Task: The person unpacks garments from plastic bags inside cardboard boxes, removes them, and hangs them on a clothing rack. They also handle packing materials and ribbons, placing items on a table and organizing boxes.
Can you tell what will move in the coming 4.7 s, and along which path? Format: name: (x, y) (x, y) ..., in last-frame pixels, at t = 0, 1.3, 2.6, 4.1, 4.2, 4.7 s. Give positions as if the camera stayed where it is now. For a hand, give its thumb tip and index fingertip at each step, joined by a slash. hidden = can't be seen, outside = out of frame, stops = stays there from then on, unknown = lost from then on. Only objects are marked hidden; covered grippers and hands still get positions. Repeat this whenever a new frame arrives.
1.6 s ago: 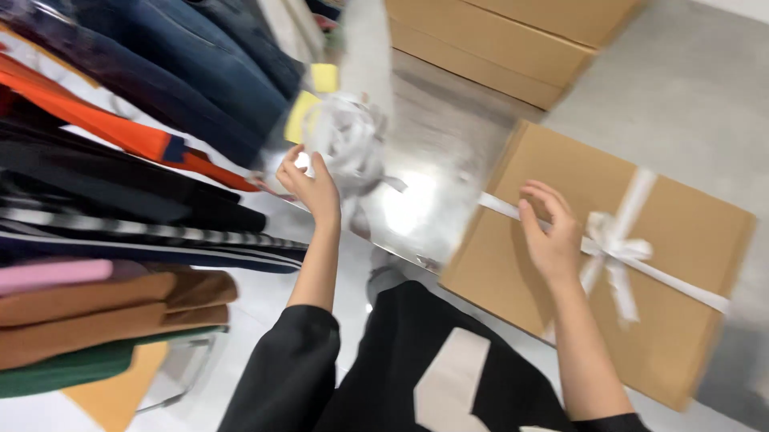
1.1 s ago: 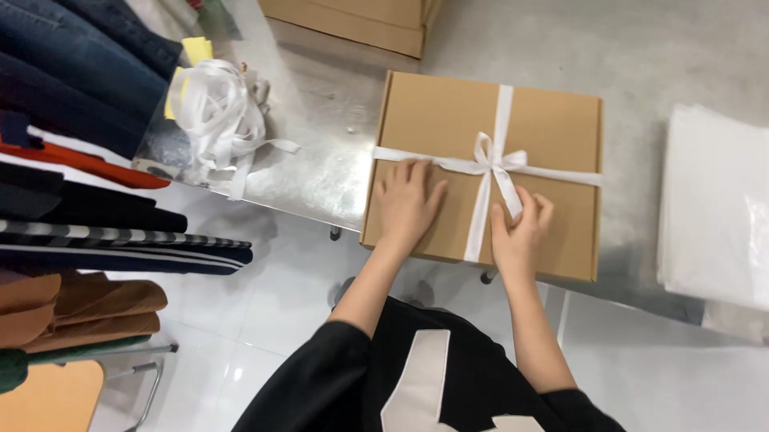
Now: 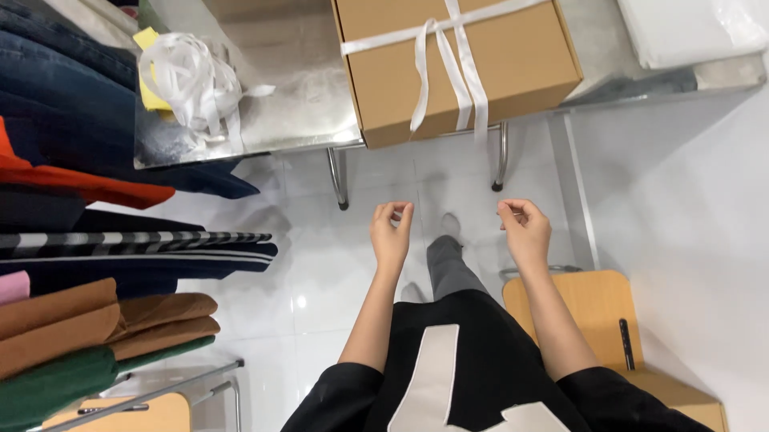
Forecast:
long white ribbon: (445, 36) (448, 26) (459, 92) (460, 1) (452, 38) (451, 41)
left hand: (410, 206)/(409, 208) (445, 52)/(433, 57) (398, 185)/(399, 209) (389, 10)/(390, 6) (387, 21)/(387, 17) (358, 113)/(341, 106)
right hand: (501, 207)/(501, 205) (460, 71)/(452, 61) (394, 225)/(392, 214) outside outside (565, 82)/(565, 89)

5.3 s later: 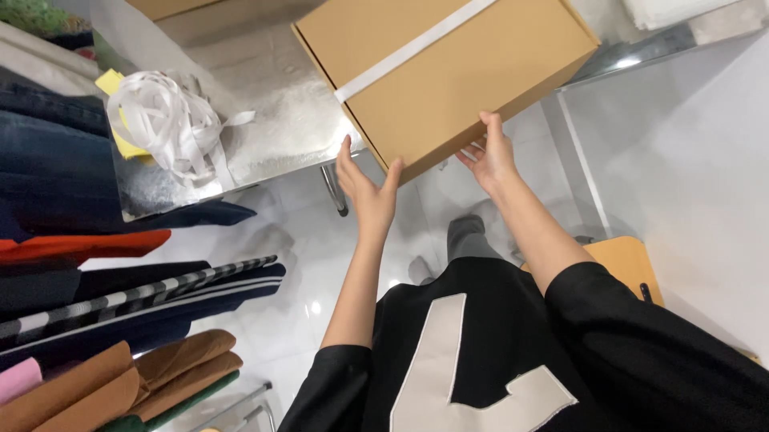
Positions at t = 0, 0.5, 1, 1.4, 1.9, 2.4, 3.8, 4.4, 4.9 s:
flat cardboard box with hinged lid: (445, 60) (457, 83) (522, 154) (567, 121) (499, 2) (476, 24) stops
long white ribbon: (415, 48) (449, 78) (408, 105) (249, 148) (271, 227) (284, 250) (473, 401) (495, 398) (449, 392)
left hand: (400, 162)/(345, 135) (438, 114)/(421, 70) (410, 45)/(410, 53) (158, 103)/(172, 100) (139, 157)/(149, 155) (176, 240)/(183, 230) (440, 383)/(414, 365) outside/(553, 398) (380, 369)/(404, 324)
right hand: (480, 110)/(478, 120) (494, 137)/(494, 145) (634, 140)/(614, 150) (693, 117)/(667, 116) (531, 45)/(526, 75) (453, 143)/(450, 143) outside/(447, 418) (545, 356)/(502, 358) outside/(466, 425)

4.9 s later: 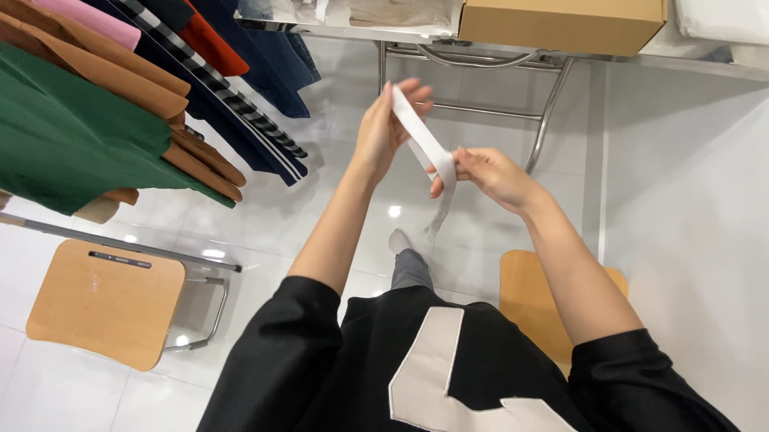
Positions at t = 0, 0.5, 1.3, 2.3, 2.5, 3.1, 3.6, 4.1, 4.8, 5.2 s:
flat cardboard box with hinged lid: (560, 22) (560, 22) (560, 22) (560, 22) (560, 22) (560, 22) (560, 22) (560, 22) (560, 22) (543, 16)
long white ribbon: (427, 142) (452, 141) (454, 160) (414, 187) (397, 164) outside outside outside stops
left hand: (390, 84)/(418, 82) (435, 147)/(470, 161) (419, 138)/(461, 152) (393, 141)/(409, 134) (371, 141)/(386, 139) (315, 4)/(310, 8) outside outside (439, 34)/(443, 33) (443, 35)/(444, 37)
right hand: (457, 149)/(427, 172) (475, 92)/(448, 86) (466, 139)/(440, 150) (425, 222)/(419, 209) (421, 193)/(419, 185) outside outside outside (572, 65)/(564, 79) (577, 62)/(557, 74)

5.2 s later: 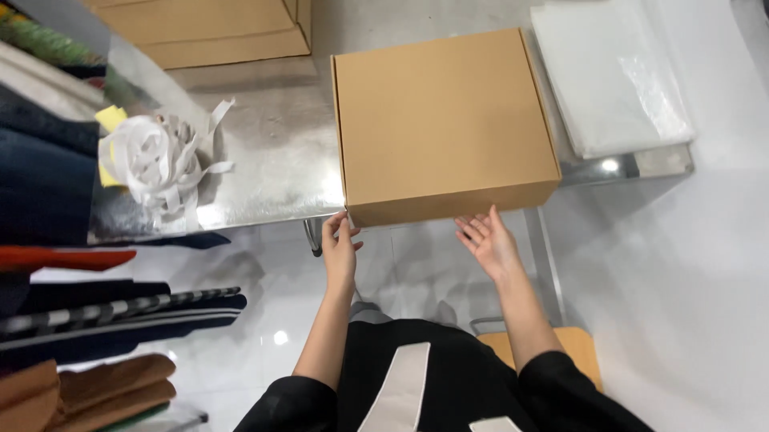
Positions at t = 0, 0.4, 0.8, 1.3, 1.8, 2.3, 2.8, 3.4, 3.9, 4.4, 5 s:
flat cardboard box with hinged lid: (445, 126) (451, 131) (457, 127) (422, 83) (417, 121) stops
clear plastic zip bag: hidden hidden (426, 123) (426, 123) (408, 130) (414, 146) (418, 132) (444, 169) (441, 235) (431, 259) (428, 255)
rolled tan garment: hidden hidden (426, 122) (426, 122) (407, 128) (414, 145) (419, 129) (427, 142) (432, 183) stops
left hand: (344, 223)/(346, 217) (339, 218)/(341, 216) (357, 162)/(350, 146) (343, 177)/(335, 145) (368, 169)/(349, 144) (359, 189)/(340, 154) (339, 140)/(315, 130) (331, 163)/(343, 168) (354, 288)/(326, 266) (400, 340)/(404, 334) (525, 358)/(520, 375)
right hand: (494, 208)/(477, 213) (530, 188)/(525, 185) (539, 54)/(537, 42) outside (451, 121)/(457, 74) (482, 136)/(464, 84) (486, 73)/(484, 45) (538, 125)/(535, 118) (546, 272)/(553, 262) (528, 352)/(522, 353) (528, 353)/(522, 375)

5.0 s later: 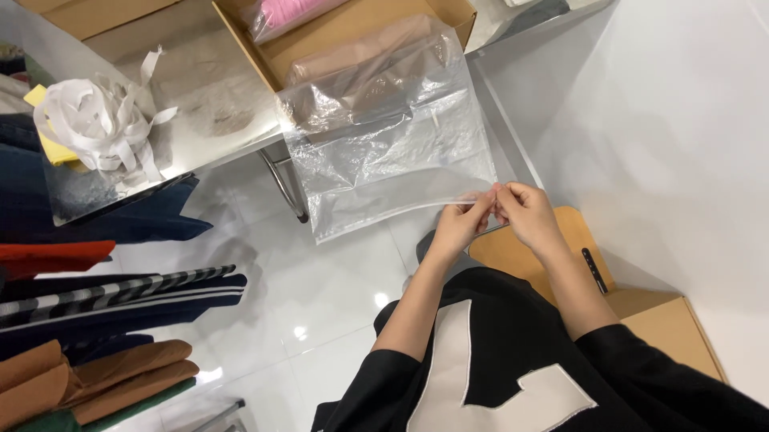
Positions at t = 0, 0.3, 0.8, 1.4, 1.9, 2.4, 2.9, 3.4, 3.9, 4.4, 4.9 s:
clear plastic zip bag: (384, 138) (400, 142) (408, 151) (408, 149) (413, 119) (431, 94) (457, 129) (415, 144) (422, 108) (444, 125) (437, 45)
rolled tan garment: (363, 54) (363, 54) (363, 54) (363, 54) (363, 54) (363, 54) (364, 64) (364, 71) (363, 73) (385, 101) (349, 2)
left hand: (493, 192)/(493, 210) (408, 219)/(411, 228) (336, 228)/(318, 220) (418, 213)/(421, 197) (380, 153)/(365, 159) (368, 97)/(350, 112) (388, 51)/(376, 66) (281, 5)/(284, 9) outside (323, 25)/(324, 18) outside
right hand: (496, 188)/(495, 209) (528, 170)/(533, 189) (536, 157)/(546, 182) (547, 155)/(549, 181) (434, 194)/(423, 154) (422, 130)/(436, 132) (375, 112)/(426, 132) (375, 70)/(379, 45) (391, 88)/(386, 50) (383, 72)/(376, 71) outside

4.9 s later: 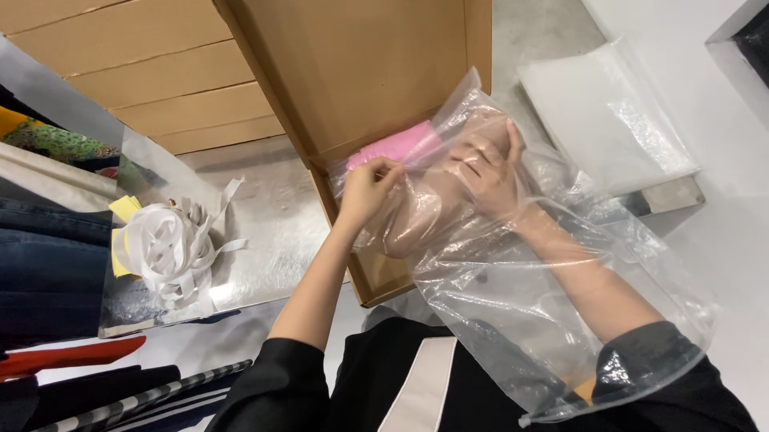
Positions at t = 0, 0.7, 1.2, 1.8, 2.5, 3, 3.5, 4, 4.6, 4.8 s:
clear plastic zip bag: (541, 270) (412, 183) (420, 187) (305, 350) stops
rolled tan garment: (445, 186) (580, 185) (632, 222) (405, 313) outside outside outside outside outside outside
left hand: (404, 171)/(403, 167) (278, 180)/(283, 183) (292, 184)/(294, 189) (360, 298)/(369, 265) outside outside outside outside outside outside
right hand: (447, 164)/(448, 162) (572, 201)/(597, 199) (629, 237)/(658, 228) (463, 280)/(451, 269) outside/(267, 403) outside outside outside outside outside

